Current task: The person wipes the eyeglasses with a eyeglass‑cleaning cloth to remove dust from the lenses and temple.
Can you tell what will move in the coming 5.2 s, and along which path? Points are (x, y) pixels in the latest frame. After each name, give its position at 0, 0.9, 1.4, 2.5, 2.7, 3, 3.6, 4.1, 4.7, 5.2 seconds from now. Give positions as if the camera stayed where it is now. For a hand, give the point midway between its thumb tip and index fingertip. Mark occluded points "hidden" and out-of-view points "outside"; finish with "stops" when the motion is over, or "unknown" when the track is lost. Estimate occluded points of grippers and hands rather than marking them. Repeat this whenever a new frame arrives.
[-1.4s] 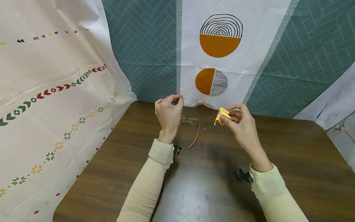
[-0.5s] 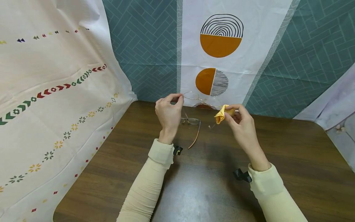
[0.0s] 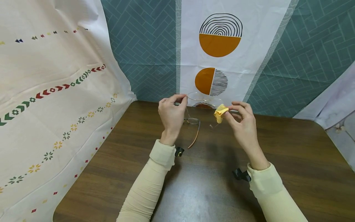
thin gold wire-frame eyeglasses: (204, 100) (207, 105) (210, 114) (207, 112) (203, 107) (201, 105) (198, 103) (194, 101) (198, 102) (201, 106)
yellow cleaning cloth: (221, 113) (231, 114) (227, 116) (227, 122) (227, 122) (226, 122) (225, 118) (225, 116) (228, 115) (237, 109)
left hand: (184, 96) (198, 103) (210, 119) (206, 114) (201, 109) (199, 107) (195, 103) (192, 100) (196, 103) (200, 106)
right hand: (225, 110) (235, 109) (228, 112) (227, 116) (226, 117) (226, 116) (226, 115) (226, 113) (231, 111) (239, 107)

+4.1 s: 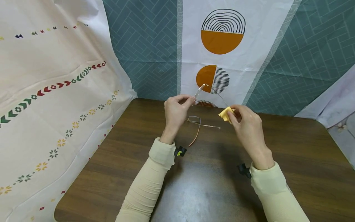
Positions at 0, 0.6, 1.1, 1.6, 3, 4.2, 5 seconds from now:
thin gold wire-frame eyeglasses: (196, 99) (199, 100) (203, 104) (198, 102) (206, 107) (213, 112) (205, 104)
yellow cleaning cloth: (226, 114) (229, 113) (239, 107) (237, 110) (238, 108) (232, 110) (236, 108)
left hand: (193, 98) (198, 101) (202, 104) (198, 100) (206, 109) (213, 114) (205, 104)
right hand: (228, 111) (233, 109) (241, 105) (239, 107) (240, 105) (235, 107) (239, 105)

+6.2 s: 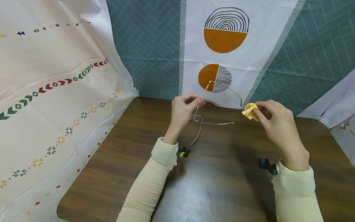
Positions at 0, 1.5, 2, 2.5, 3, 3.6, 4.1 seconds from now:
yellow cleaning cloth: (250, 112) (208, 125) (214, 125) (220, 127) (222, 127) (230, 126) (223, 124)
right hand: (251, 110) (208, 126) (215, 127) (220, 128) (223, 128) (232, 127) (223, 125)

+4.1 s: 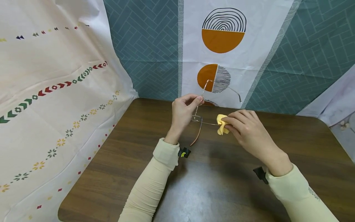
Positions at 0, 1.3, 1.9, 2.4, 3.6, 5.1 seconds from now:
thin gold wire-frame eyeglasses: (201, 98) (199, 97) (201, 97) (199, 97) (203, 100) (212, 107)
yellow cleaning cloth: (222, 124) (217, 125) (224, 123) (228, 122) (240, 118) (221, 102)
left hand: (202, 98) (200, 98) (200, 97) (200, 97) (201, 99) (209, 107)
right hand: (222, 125) (216, 126) (225, 124) (230, 123) (240, 115) (220, 106)

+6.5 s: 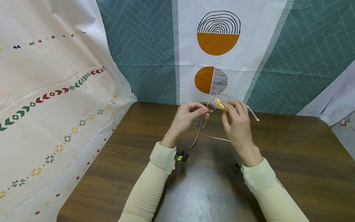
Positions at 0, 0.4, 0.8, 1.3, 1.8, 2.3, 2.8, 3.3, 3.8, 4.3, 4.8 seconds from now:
thin gold wire-frame eyeglasses: (209, 110) (210, 111) (207, 110) (207, 109) (208, 110) (206, 110) (204, 105) (203, 106) (207, 110) (203, 105) (202, 103)
yellow cleaning cloth: (220, 104) (221, 101) (215, 107) (223, 102) (220, 104) (217, 111) (220, 107) (219, 106) (214, 109) (216, 112) (205, 113)
left hand: (206, 110) (208, 112) (205, 111) (205, 110) (206, 111) (206, 109) (202, 104) (202, 106) (206, 111) (202, 104) (201, 102)
right hand: (222, 106) (223, 105) (216, 109) (225, 104) (221, 107) (217, 111) (220, 109) (219, 108) (217, 111) (218, 114) (205, 116)

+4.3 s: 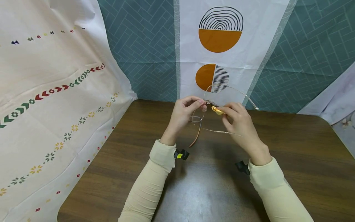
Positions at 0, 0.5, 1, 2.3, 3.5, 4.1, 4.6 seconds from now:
yellow cleaning cloth: (217, 110) (207, 112) (201, 117) (201, 116) (202, 114) (204, 116) (203, 113)
right hand: (219, 112) (206, 114) (200, 119) (200, 119) (202, 117) stops

